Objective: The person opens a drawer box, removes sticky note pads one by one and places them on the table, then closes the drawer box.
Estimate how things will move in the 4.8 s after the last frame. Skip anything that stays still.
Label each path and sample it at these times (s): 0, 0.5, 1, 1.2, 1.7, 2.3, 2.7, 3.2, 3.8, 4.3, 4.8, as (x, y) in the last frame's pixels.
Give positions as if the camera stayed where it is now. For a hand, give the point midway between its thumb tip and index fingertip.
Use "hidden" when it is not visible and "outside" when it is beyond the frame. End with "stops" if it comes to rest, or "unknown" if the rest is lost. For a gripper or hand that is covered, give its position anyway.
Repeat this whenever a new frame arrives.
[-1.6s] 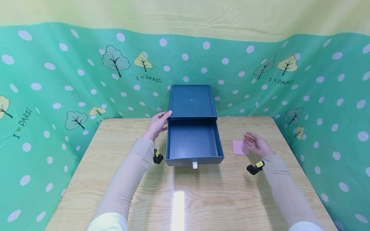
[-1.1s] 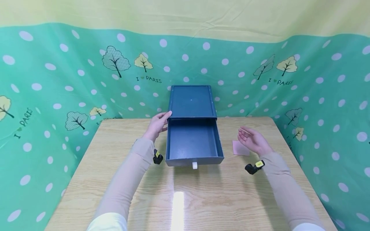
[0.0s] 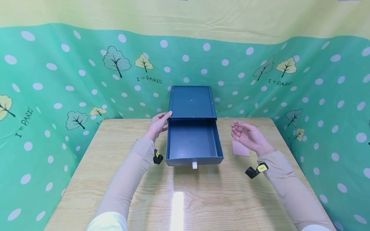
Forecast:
right hand: (235, 123) (225, 129) (210, 148) (204, 158) (197, 179) (195, 182) (192, 178) (189, 176) (189, 172) stops

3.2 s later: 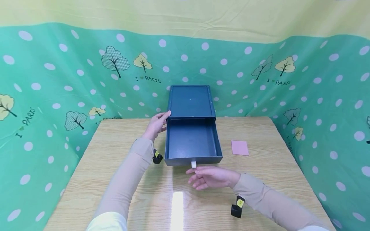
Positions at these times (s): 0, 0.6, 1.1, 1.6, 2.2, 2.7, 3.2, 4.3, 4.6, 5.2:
dark blue drawer with white tab handle: (194, 160) (194, 160) (193, 160) (193, 157) (191, 154) (192, 152) (192, 151) (191, 145) stops
right hand: (188, 175) (188, 172) (188, 171) (187, 170) (186, 165) (186, 163) (186, 162) (186, 155) (186, 153) (185, 151)

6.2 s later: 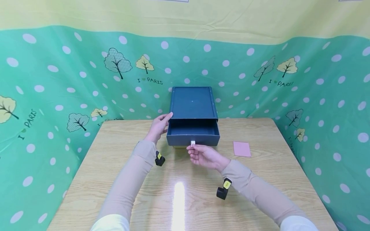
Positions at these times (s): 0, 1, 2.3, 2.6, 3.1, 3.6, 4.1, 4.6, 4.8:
dark blue drawer with white tab handle: (193, 139) (193, 135) (194, 130) (194, 129) (193, 127) (194, 126) stops
right hand: (188, 148) (189, 142) (189, 137) (189, 136) (188, 134) (189, 133) (188, 132) stops

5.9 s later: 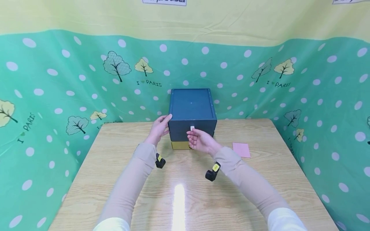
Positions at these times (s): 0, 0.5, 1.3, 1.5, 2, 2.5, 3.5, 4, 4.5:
dark blue drawer with black loop handle: (185, 137) (185, 137) (185, 137) (185, 137) (185, 137) (185, 137) (197, 136) stops
right hand: (188, 131) (190, 137) (196, 144) (198, 146) (195, 143) (193, 141) (190, 141) stops

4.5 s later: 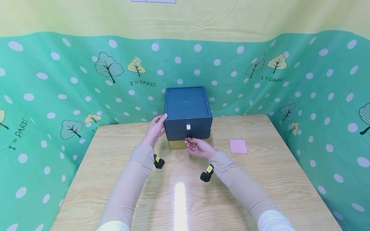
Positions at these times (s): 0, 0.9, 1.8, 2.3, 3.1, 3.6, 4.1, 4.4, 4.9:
dark blue drawer with black loop handle: (188, 135) (188, 136) (188, 137) (188, 138) (189, 142) (189, 143) (189, 144) (188, 145) (189, 147)
right hand: (186, 140) (185, 141) (186, 143) (186, 145) (186, 148) (186, 150) (186, 151) (187, 153) (187, 155)

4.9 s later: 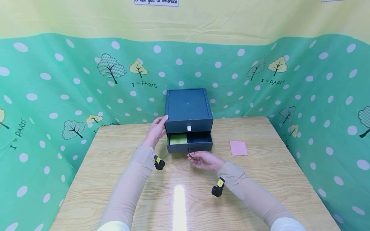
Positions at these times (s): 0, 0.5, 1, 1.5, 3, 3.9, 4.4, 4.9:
dark blue drawer with black loop handle: (190, 148) (190, 149) (190, 151) (190, 152) (190, 158) (191, 162) (191, 165) (192, 167)
right hand: (188, 156) (188, 159) (188, 161) (188, 162) (189, 169) (190, 174) (190, 177) (191, 181)

